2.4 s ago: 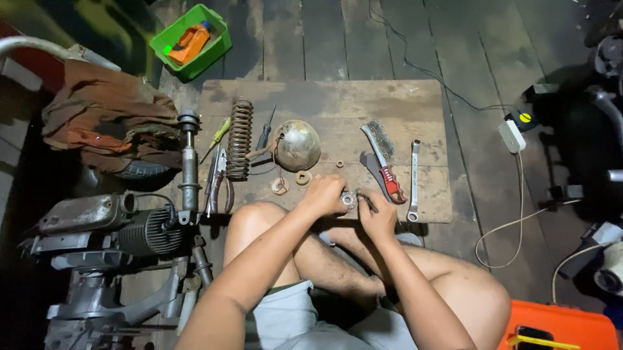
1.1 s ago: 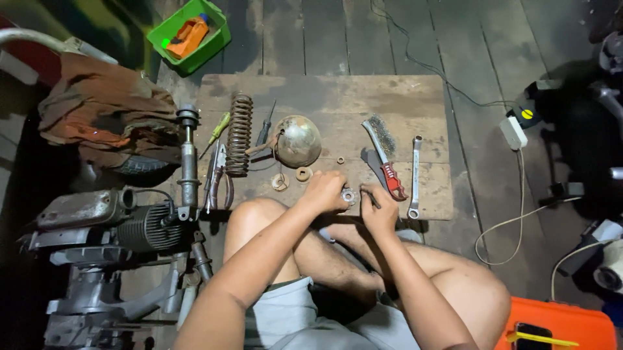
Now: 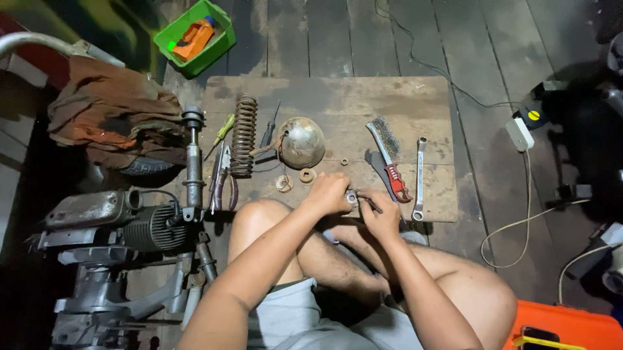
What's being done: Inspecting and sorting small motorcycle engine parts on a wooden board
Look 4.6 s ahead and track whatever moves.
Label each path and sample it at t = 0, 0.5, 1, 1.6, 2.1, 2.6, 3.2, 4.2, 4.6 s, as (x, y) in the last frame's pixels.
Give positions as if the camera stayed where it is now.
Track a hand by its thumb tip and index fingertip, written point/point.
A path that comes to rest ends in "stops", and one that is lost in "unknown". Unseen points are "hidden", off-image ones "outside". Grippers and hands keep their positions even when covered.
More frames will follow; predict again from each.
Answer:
small silver metal part with a round hole: (351, 197) (351, 198) (352, 198) (353, 198) (352, 198) (353, 197) (350, 164) (352, 181) (351, 183)
small dark folded strip of sandpaper: (371, 202) (371, 203) (372, 202) (374, 199) (375, 199) (375, 198) (380, 199) (369, 184) (371, 183)
left hand: (347, 206)/(345, 190) (348, 206)/(344, 189) (347, 205)/(344, 190) (347, 206)/(344, 190) (347, 207)/(344, 191) (347, 205)/(344, 190) (350, 178)/(348, 153) (348, 190)/(345, 171) (347, 193)/(344, 174)
right hand: (361, 200)/(358, 195) (360, 200)/(361, 197) (363, 199)/(360, 195) (368, 196)/(364, 192) (367, 195)/(363, 192) (367, 195)/(363, 192) (369, 195)/(369, 193) (358, 183)/(362, 178) (362, 180)/(367, 176)

